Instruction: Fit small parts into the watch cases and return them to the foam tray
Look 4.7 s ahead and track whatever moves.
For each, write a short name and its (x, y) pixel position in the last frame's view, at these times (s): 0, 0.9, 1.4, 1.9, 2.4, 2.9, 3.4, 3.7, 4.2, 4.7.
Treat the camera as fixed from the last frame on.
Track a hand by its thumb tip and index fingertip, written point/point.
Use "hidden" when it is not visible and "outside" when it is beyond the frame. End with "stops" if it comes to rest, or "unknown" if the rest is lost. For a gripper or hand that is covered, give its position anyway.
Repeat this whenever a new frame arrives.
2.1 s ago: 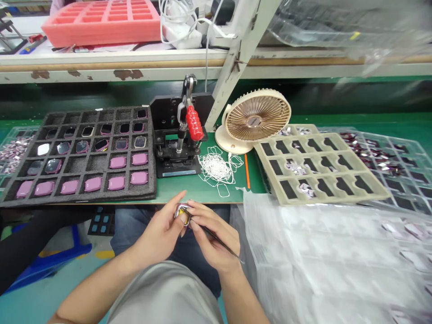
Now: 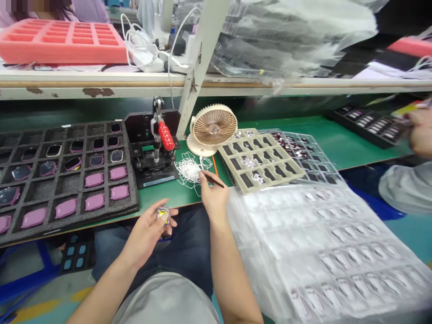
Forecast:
purple watch case: (163, 216) (173, 229) (179, 221) (180, 223) (185, 229) (185, 227) (193, 222) (196, 225) (187, 229) (187, 232)
black tweezers: (213, 179) (272, 171) (275, 174) (264, 175) (265, 169) (265, 170) (277, 171) (226, 238) (209, 240) (209, 226)
left hand: (168, 213)/(168, 202) (178, 234)/(174, 222) (184, 223)/(183, 219) (184, 227)/(181, 220) (189, 232)/(186, 225) (191, 232)/(187, 224) (194, 226)/(194, 220) (195, 226)/(200, 221) (183, 227)/(196, 223) (182, 230)/(195, 230)
right hand: (203, 173)/(203, 171) (259, 174)/(264, 174) (267, 173)/(264, 170) (263, 179)/(258, 175) (261, 174)/(261, 173) (264, 175)/(262, 173) (258, 176)/(257, 172) (213, 229)/(206, 228) (198, 233)/(190, 232) (190, 231)/(189, 222)

